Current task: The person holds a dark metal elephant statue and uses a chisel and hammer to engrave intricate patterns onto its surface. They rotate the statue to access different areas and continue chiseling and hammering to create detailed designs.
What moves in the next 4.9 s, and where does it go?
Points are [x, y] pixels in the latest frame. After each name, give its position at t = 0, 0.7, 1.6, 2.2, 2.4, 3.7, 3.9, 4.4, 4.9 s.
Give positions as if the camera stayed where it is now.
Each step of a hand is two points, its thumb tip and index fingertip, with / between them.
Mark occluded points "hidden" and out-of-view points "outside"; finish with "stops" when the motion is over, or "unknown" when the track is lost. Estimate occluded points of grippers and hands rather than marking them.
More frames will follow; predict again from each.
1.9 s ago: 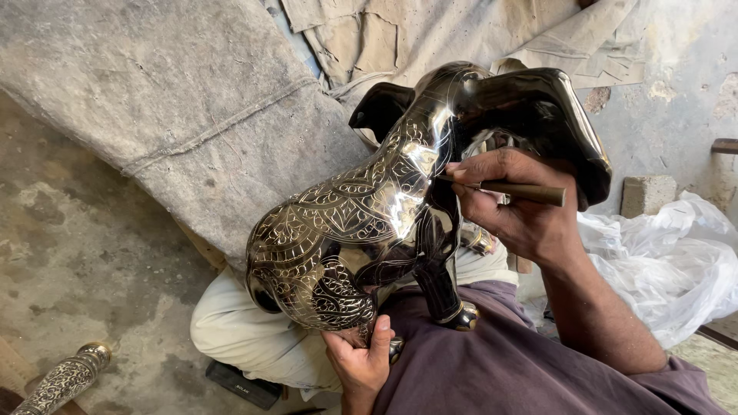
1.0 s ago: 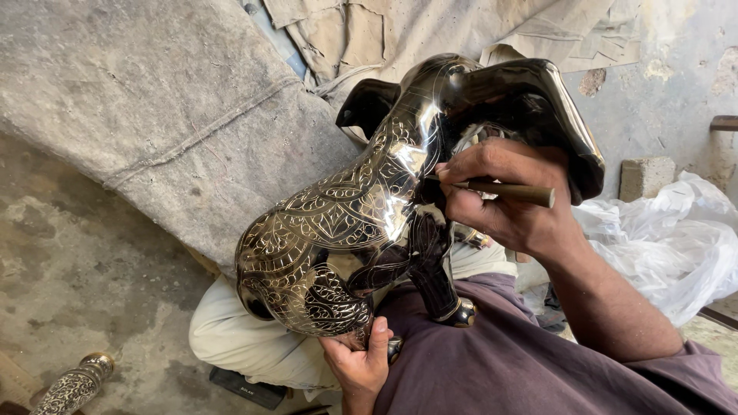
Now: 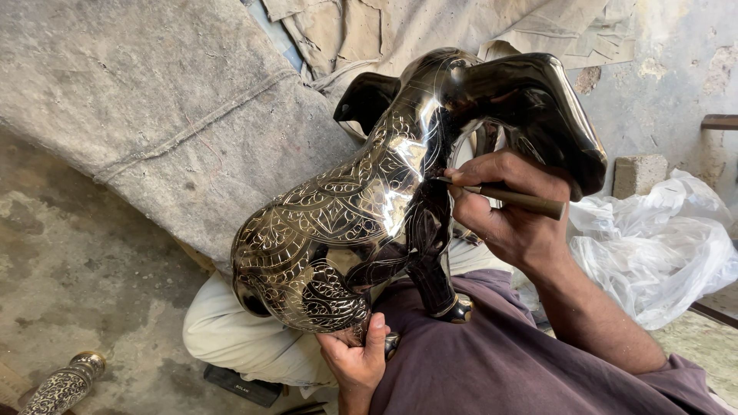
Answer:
metal engraving chisel: [502, 195] [503, 210] [496, 198] [491, 204] [489, 206] [501, 198] [498, 192] [512, 248] [509, 264]
right hand: [457, 186]/[460, 181] [466, 201]/[467, 194] [451, 198]/[453, 189] [444, 202]/[447, 189] [444, 206]/[446, 195] [466, 187]/[471, 171] [465, 183]/[467, 171] [483, 247]/[484, 236] [480, 260]/[481, 251]

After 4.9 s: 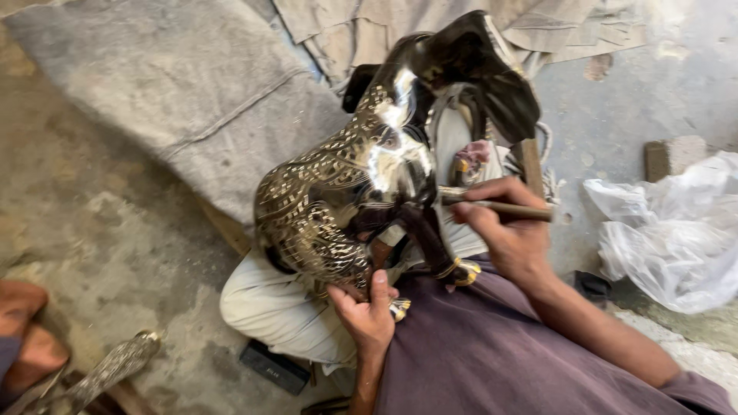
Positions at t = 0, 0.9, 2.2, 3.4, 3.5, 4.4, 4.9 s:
dark metal elephant statue: [381, 167] [366, 174] [358, 146] [290, 105] [293, 116] [369, 192] [380, 195]
metal engraving chisel: [498, 207] [591, 53] hidden hidden [378, 62] [499, 196] [550, 214]
left hand: [380, 271]/[355, 265] [351, 284]/[353, 265] [397, 340]/[325, 288] unknown
right hand: [472, 207]/[471, 199] [549, 34]/[559, 34] [502, 150]/[486, 150] outside/[481, 9] outside/[481, 2] [477, 186]/[474, 181] [502, 203]/[487, 191]

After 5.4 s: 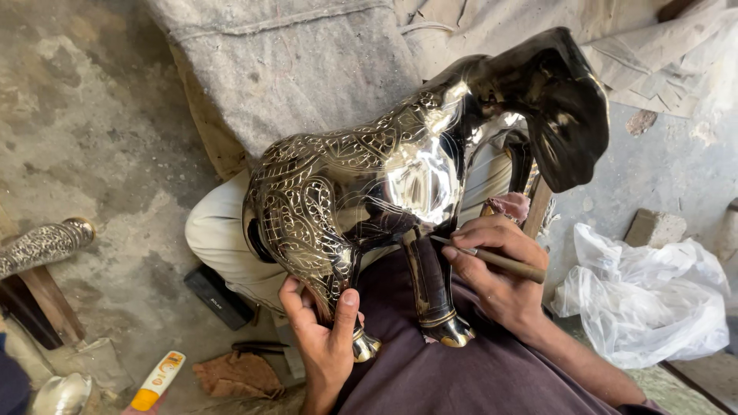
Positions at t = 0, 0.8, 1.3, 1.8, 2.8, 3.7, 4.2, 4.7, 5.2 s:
metal engraving chisel: [490, 257] [493, 235] [491, 234] [504, 247] [483, 251] [492, 250] [507, 252] [504, 259] [497, 276]
right hand: [455, 253]/[462, 244] [455, 231]/[461, 221] [455, 228]/[461, 221] [472, 235]/[476, 233] [446, 230]/[459, 230] [449, 245]/[455, 240] [472, 244]/[479, 237] [470, 252]/[476, 249] [462, 269]/[469, 265]

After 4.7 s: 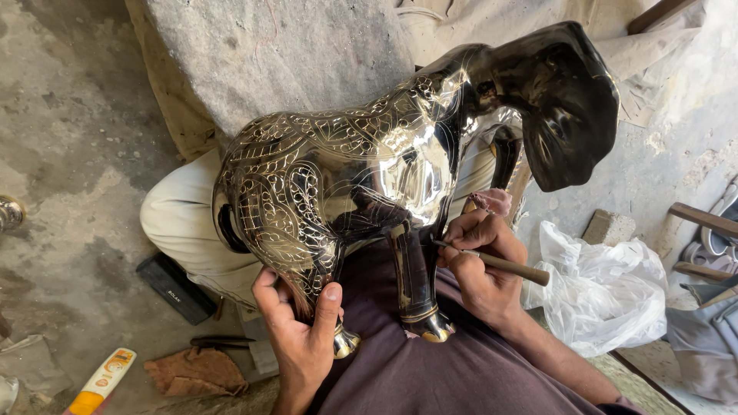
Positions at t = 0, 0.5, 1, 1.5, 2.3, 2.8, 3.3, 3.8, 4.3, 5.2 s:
metal engraving chisel: [492, 261] [487, 278] [484, 273] [466, 265] [465, 277] [477, 283] [488, 283] [504, 244] [491, 238] [495, 251]
right hand: [457, 252]/[465, 249] [450, 269]/[459, 266] [453, 276]/[459, 276] [427, 244]/[439, 244] [428, 262]/[435, 264] [439, 276]/[446, 276] [455, 281]/[461, 286] [462, 246]/[465, 235] [447, 233]/[456, 227] [458, 241]/[464, 239]

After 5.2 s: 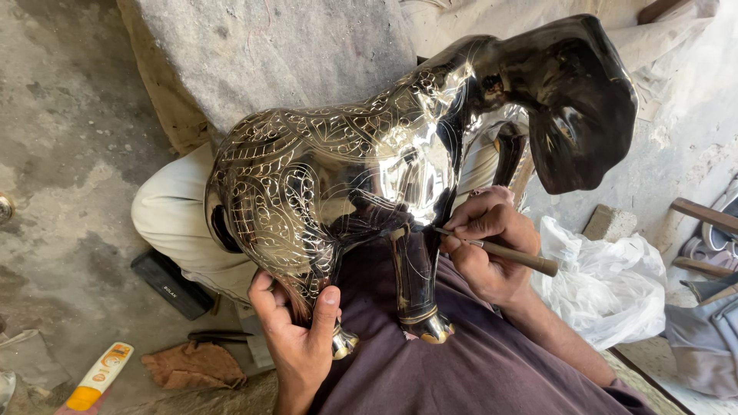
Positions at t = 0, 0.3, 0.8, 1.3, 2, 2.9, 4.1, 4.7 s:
metal engraving chisel: [498, 249] [496, 249] [494, 252] [491, 268] [484, 280] [481, 255] [476, 263] [480, 266]
left hand: [332, 289]/[284, 261] [330, 291]/[282, 262] [331, 288]/[284, 262] [333, 288]/[283, 259] [328, 289]/[280, 259] [332, 287]/[284, 259] [331, 286]/[282, 256] [260, 309]/[275, 256]
right hand: [459, 237]/[466, 236] [459, 241]/[465, 238] [459, 244]/[465, 241] [454, 257]/[462, 256] [444, 274]/[455, 271] [443, 234]/[453, 229] [435, 246]/[449, 241] [433, 251]/[446, 246]

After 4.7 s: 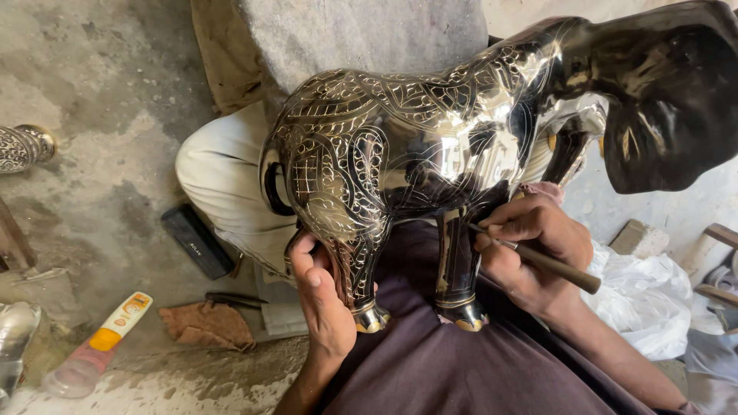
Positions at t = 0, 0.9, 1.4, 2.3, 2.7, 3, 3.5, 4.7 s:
dark metal elephant statue: [447, 138] [446, 137] [442, 136] [442, 141] [434, 141] [432, 139] stops
metal engraving chisel: [536, 257] [533, 253] [529, 257] [530, 268] [554, 223] [546, 229] [547, 229] [544, 235]
left hand: [309, 273]/[319, 227] [325, 257]/[322, 227] [330, 254]/[320, 225] [330, 257]/[320, 226] [326, 255]/[317, 227] stops
right hand: [486, 238]/[501, 234] [487, 243]/[497, 238] [482, 247]/[494, 245] [484, 263]/[495, 266] [505, 232]/[507, 229] [499, 222]/[511, 218] [504, 216]/[522, 213] [503, 226]/[513, 227]

